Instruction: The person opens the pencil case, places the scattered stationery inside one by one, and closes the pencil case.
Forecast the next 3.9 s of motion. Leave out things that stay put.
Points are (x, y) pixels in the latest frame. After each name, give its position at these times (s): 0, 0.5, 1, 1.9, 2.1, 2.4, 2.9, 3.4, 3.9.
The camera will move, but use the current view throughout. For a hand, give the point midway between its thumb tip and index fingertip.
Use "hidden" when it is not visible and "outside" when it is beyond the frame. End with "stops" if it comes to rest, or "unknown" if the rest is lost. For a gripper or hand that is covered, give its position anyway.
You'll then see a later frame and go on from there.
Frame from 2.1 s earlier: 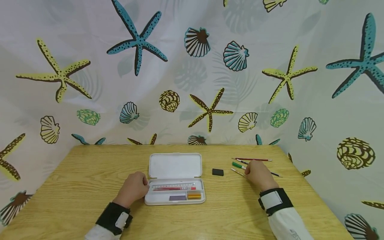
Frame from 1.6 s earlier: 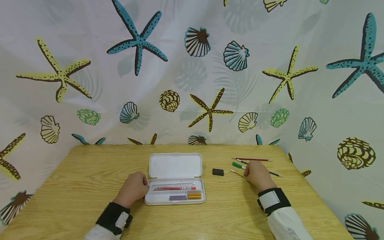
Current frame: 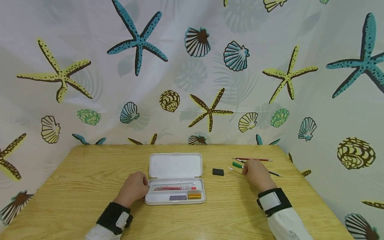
yellow pencil: (242, 174) (234, 170) (227, 166) (208, 168) (203, 169) (197, 170) (186, 173) (174, 176) (165, 180)
right hand: (243, 171) (236, 167) (229, 164) (212, 166) (207, 167) (201, 168) (191, 170) (178, 173) (170, 177)

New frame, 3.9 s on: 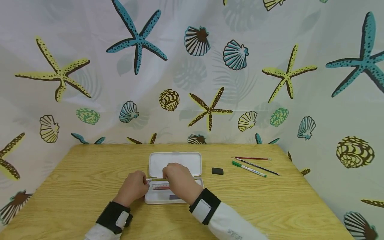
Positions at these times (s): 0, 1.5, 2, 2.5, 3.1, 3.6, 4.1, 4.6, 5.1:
yellow pencil: (165, 179) (175, 184) stops
right hand: (170, 176) (185, 167) (195, 164) (207, 158) (226, 154) (238, 154) (241, 159) (242, 162) (243, 163)

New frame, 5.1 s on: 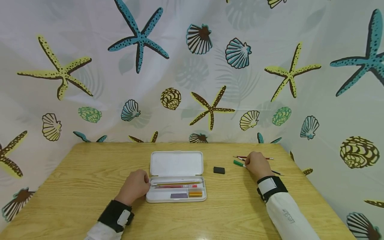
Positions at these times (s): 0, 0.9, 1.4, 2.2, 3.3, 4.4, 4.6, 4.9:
white marker with green cap: (246, 167) (246, 166) (246, 164) (236, 158) (217, 160) (192, 167) (189, 171) (186, 174)
right hand: (245, 163) (245, 164) (244, 161) (233, 155) (215, 158) (192, 166) (190, 168) (186, 171)

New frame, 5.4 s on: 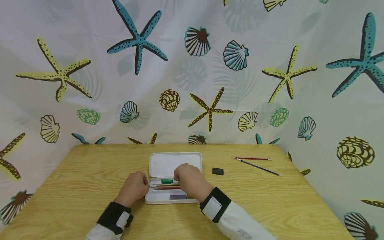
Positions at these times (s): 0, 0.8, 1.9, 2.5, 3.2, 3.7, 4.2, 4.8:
right hand: (179, 178) (174, 179) (176, 175) (195, 165) (222, 157) (237, 156) (250, 159) (257, 162)

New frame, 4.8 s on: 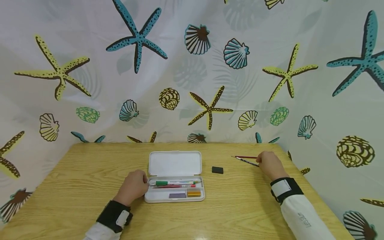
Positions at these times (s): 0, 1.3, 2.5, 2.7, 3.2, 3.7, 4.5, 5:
dark blue pencil: (257, 165) (251, 163) (253, 166) (252, 166) (251, 165) (244, 163) (227, 161) (214, 164)
right hand: (257, 161) (250, 161) (251, 164) (251, 164) (250, 163) (242, 160) (226, 160) (214, 162)

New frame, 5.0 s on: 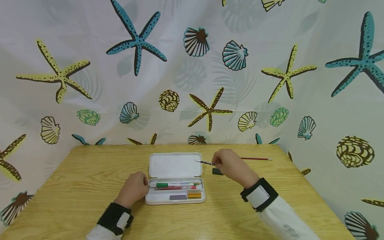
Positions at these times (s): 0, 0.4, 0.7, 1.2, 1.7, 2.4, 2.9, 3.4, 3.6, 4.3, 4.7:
dark blue pencil: (214, 165) (199, 169) (189, 173) (173, 176) (166, 180) (167, 179) (173, 181) stops
right hand: (214, 163) (200, 168) (191, 171) (176, 175) (169, 177) (171, 176) (173, 176) (173, 174) (174, 174) (178, 170) (186, 166)

